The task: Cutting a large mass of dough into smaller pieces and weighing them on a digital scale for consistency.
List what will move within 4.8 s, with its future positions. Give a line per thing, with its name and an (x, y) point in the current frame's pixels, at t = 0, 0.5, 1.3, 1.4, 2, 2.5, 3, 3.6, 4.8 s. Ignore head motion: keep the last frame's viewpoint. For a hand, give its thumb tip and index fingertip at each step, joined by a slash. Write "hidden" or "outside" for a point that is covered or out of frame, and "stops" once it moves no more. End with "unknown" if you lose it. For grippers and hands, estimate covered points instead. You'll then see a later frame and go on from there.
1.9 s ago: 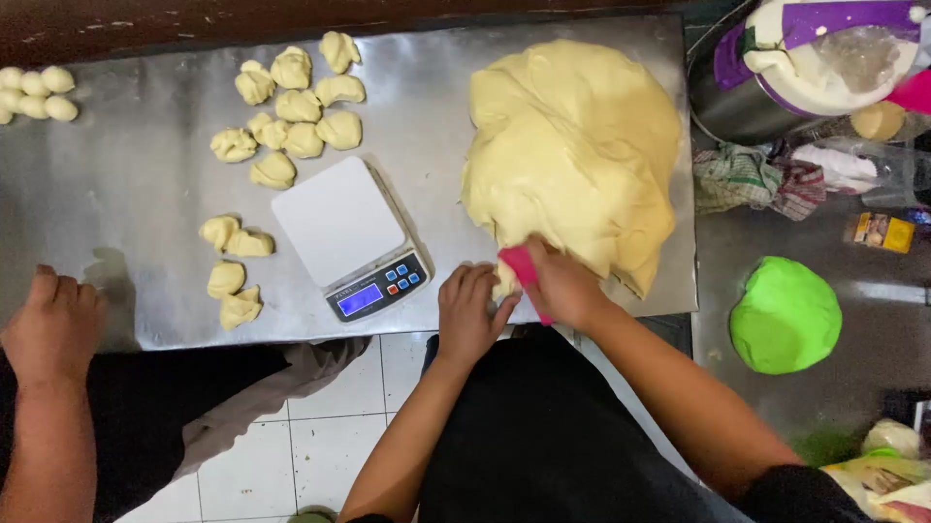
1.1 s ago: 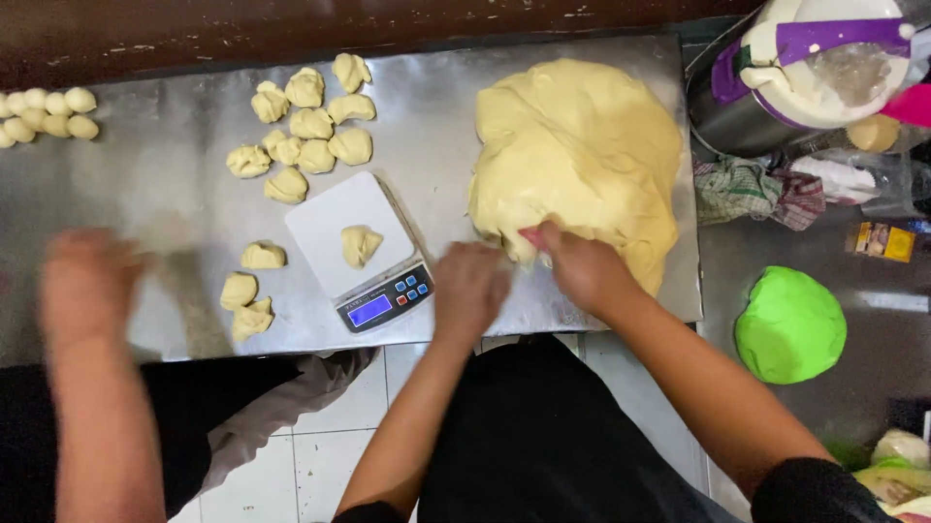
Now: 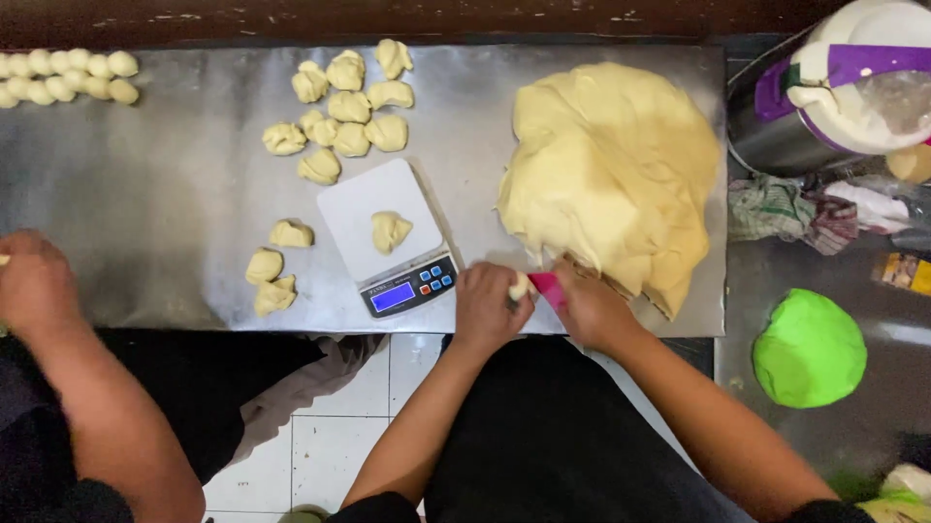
pink dough scraper: (548, 289) (560, 298) (553, 267) (544, 261) (562, 309) (539, 251) (539, 266) (532, 253) (545, 305)
small dough piece: (390, 230) (392, 231) (527, 278) (530, 279) (394, 238) (385, 239) (385, 239) (385, 239) (374, 252)
small dough piece: (519, 286) (393, 194) (393, 194) (393, 194) (393, 194) (460, 214) (518, 271) (520, 273) (385, 201)
left hand: (526, 296)/(514, 283) (401, 243)/(379, 223) (533, 291)/(524, 264) (535, 293)/(522, 265) (411, 250)/(381, 227) (463, 229)/(446, 201) (524, 286)/(509, 262) (527, 286)/(510, 262) (387, 257)/(360, 245)
right hand: (558, 306)/(557, 278) (566, 319)/(578, 280) (569, 291)/(569, 267) (567, 277)/(556, 255) (565, 324)/(581, 297) (557, 270)/(551, 252) (558, 275)/(545, 257) (552, 270)/(544, 244) (549, 319)/(560, 285)

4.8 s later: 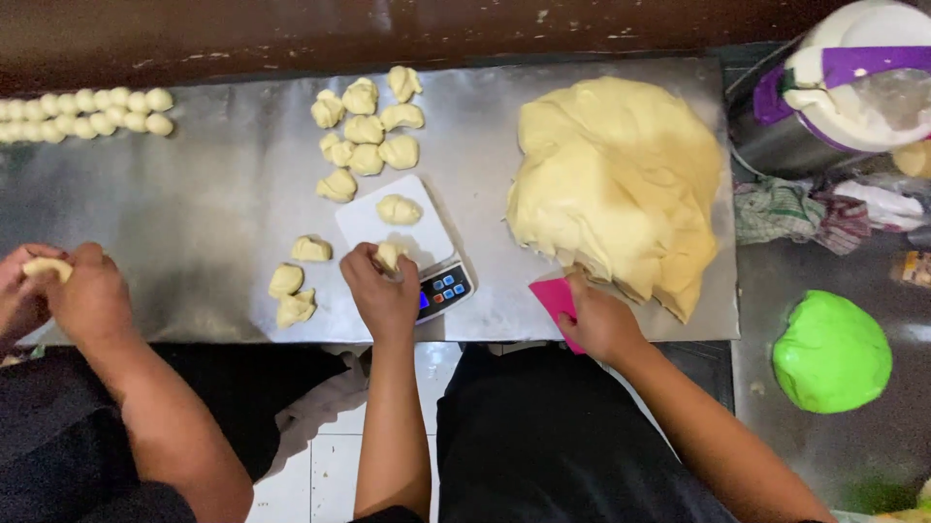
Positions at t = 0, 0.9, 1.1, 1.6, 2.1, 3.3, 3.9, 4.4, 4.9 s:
pink dough scraper: (556, 305) (655, 304) (712, 283) (669, 276) (678, 295) (634, 306) (532, 317) (543, 317) (558, 301)
small dough piece: (388, 257) (308, 219) stops
left hand: (401, 262)/(376, 251) (558, 299)/(562, 274) (649, 325)/(670, 305) (678, 300)/(679, 297) (651, 327)/(644, 327) (552, 319)/(562, 293) (516, 318)/(512, 303) (402, 207)/(388, 209) (539, 311)/(546, 290)
right hand: (560, 318)/(570, 285) (659, 324)/(666, 300) (721, 302)/(729, 277) (686, 297)/(679, 277) (684, 313)/(695, 287) (633, 314)/(651, 289) (541, 339)/(545, 311) (547, 332)/(561, 309) (563, 314)/(577, 286)

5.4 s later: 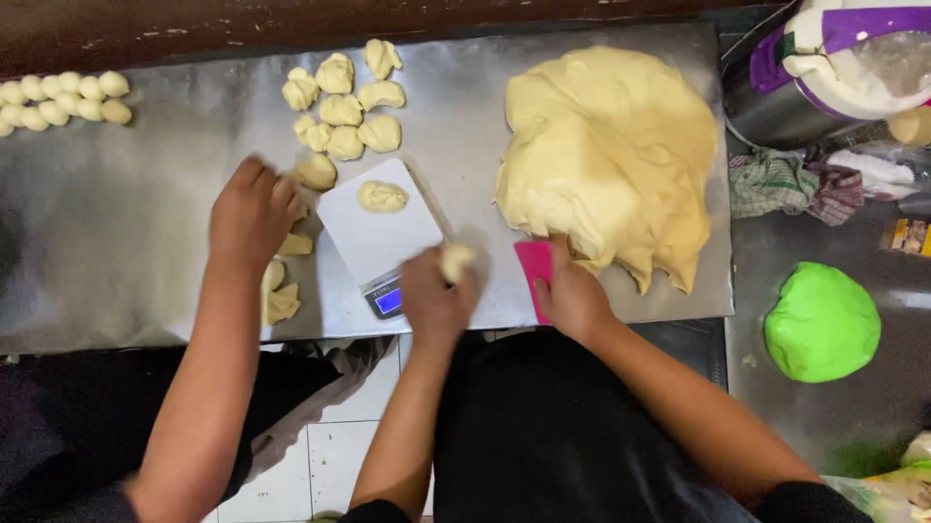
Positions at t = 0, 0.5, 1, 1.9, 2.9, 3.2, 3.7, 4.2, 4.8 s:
pink dough scraper: (535, 272) (578, 296) (611, 306) (552, 286) (566, 294) (573, 305) (615, 298) (609, 295) (561, 289)
small dough piece: (381, 196) (383, 194) (328, 254) stops
small dough piece: (457, 261) (425, 250) (393, 239) hidden (543, 284) (425, 277) (322, 285) (318, 293) (318, 293)
small dough piece: hidden (555, 278) (555, 278) (406, 197) (380, 195) (380, 195) (380, 195) (456, 236) (545, 300)
left hand: (467, 265)/(451, 263) (388, 197)/(367, 186) (323, 261)/(312, 265) (422, 207)/(397, 190) (554, 289)/(548, 270) (439, 284)/(421, 270) (340, 273)/(311, 263) (471, 243)/(461, 227) (553, 304)/(549, 279)
right hand: (535, 282)/(556, 240) (576, 307)/(601, 286) (609, 315)/(635, 293) (555, 296)/(575, 255) (565, 298)/(580, 274) (574, 313)/(586, 288) (616, 306)/(635, 287) (610, 314)/(626, 289) (565, 304)/(574, 279)

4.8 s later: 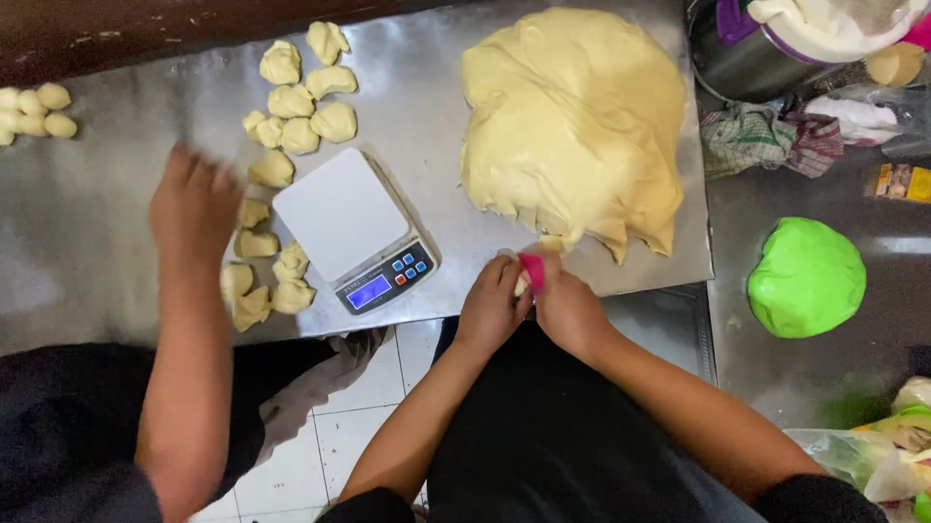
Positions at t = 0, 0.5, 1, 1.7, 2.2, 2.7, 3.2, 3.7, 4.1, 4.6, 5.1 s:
pink dough scraper: (532, 272) (590, 252) (575, 260) (548, 294) (543, 295) (549, 297) (539, 302) (562, 297) (574, 294) (560, 250) (553, 256)
small dough piece: (521, 283) (355, 230) (350, 235) (350, 235) (350, 235) (350, 235) (331, 243) (223, 182) stops
small dough piece: hidden hidden hidden (520, 291) (346, 189) (338, 194) (338, 194) (338, 194) (347, 201) (526, 260) (530, 258)
left hand: (528, 288)/(522, 262) (386, 236)/(345, 224) (561, 267)/(563, 247) (528, 297)/(521, 278) (374, 197)/(333, 187) (348, 284)/(329, 275) (337, 246)/(310, 235) (259, 190)/(218, 170) (355, 202)/(338, 187) (542, 276)/(524, 247) (537, 276)/(526, 248)
right hand: (537, 287)/(546, 260) (597, 269)/(611, 244) (575, 269)/(581, 236) (546, 304)/(546, 268) (551, 307)/(555, 279) (556, 310)/(563, 282) (548, 314)/(552, 290) (570, 310)/(578, 286) (579, 307)/(591, 283) (568, 263)/(571, 243) (557, 267)/(565, 240)

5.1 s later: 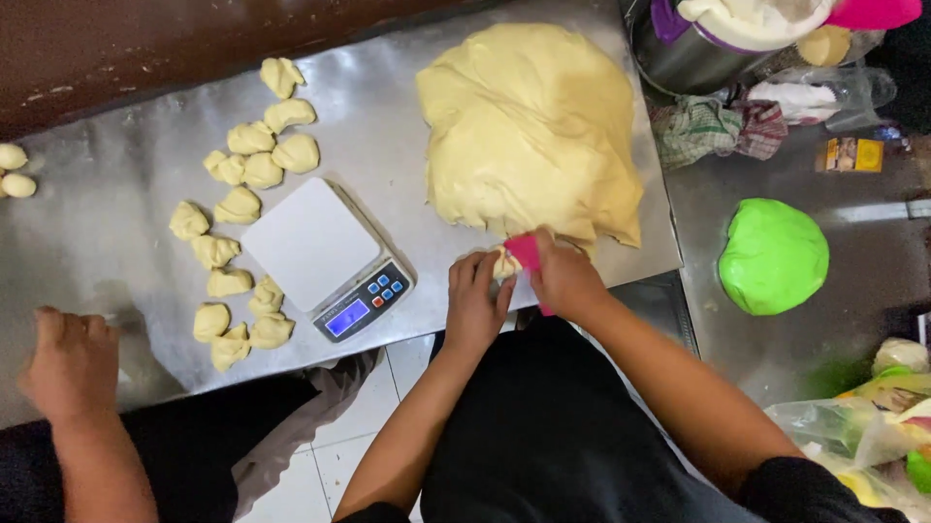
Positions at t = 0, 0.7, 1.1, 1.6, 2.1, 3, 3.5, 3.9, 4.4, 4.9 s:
pink dough scraper: (527, 259) (547, 308) (554, 308) (581, 272) (576, 266) (540, 270) (533, 271) (590, 209) (560, 215) (524, 221)
small dough piece: (505, 263) (309, 97) (225, 55) (248, 97) stops
left hand: (513, 280)/(499, 253) (317, 112)/(297, 101) (216, 74)/(230, 75) (502, 247)/(503, 238) (540, 237)/(537, 232) (474, 315)/(478, 303) (478, 308)/(483, 298) (576, 256)/(588, 228) (573, 236)/(568, 245) (549, 275)/(549, 255)
right hand: (532, 269)/(537, 242) (552, 322)/(561, 296) (558, 319)/(567, 294) (583, 284)/(597, 260) (576, 279)/(589, 252) (556, 290)/(549, 258) (545, 289)/(550, 279) (607, 224)/(604, 202) (573, 228)/(566, 210) (535, 240)/(525, 221)

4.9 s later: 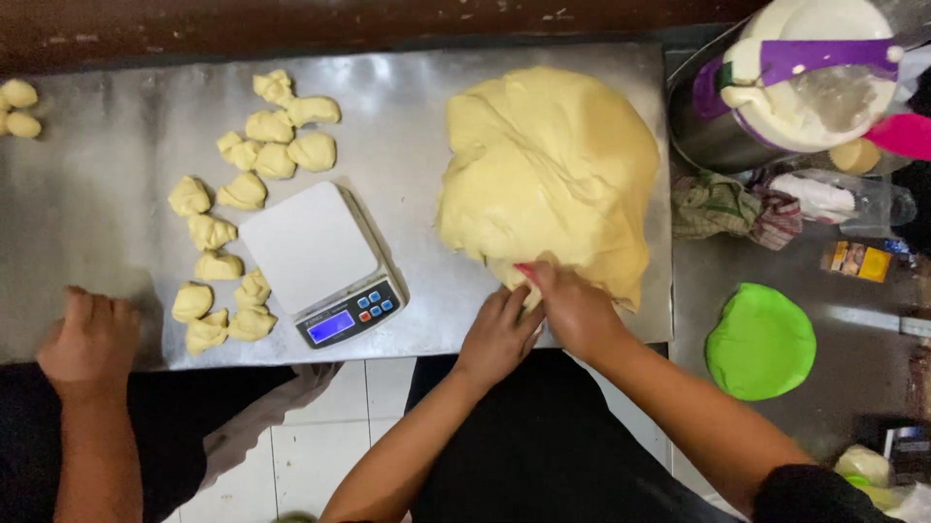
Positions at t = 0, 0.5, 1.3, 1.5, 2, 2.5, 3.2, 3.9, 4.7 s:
pink dough scraper: (525, 272) (532, 282) (457, 300) (459, 311) (523, 308) (473, 276) (535, 309) (512, 301) (532, 326)
small dough piece: hidden (512, 292) (454, 318) (378, 289) (310, 263) (310, 263) (358, 279) (484, 302) (388, 286)
small dough piece: hidden hidden hidden hidden (492, 307) (463, 312) (303, 226) stops
left hand: (539, 324)/(543, 305) (504, 333)/(508, 320) (459, 334)/(448, 314) (386, 298)/(363, 289) (498, 326)/(494, 294) (471, 322)/(456, 301) (368, 289)/(344, 273) (486, 317)/(478, 293) (319, 253)/(273, 219)
right hand: (532, 294)/(526, 271) (541, 301)/(549, 278) (461, 318)/(469, 290) (466, 324)/(476, 290) (522, 327)/(537, 300) (482, 293)/(490, 259) (541, 329)/(549, 309) (516, 323)/(525, 284) (533, 335)/(552, 310)

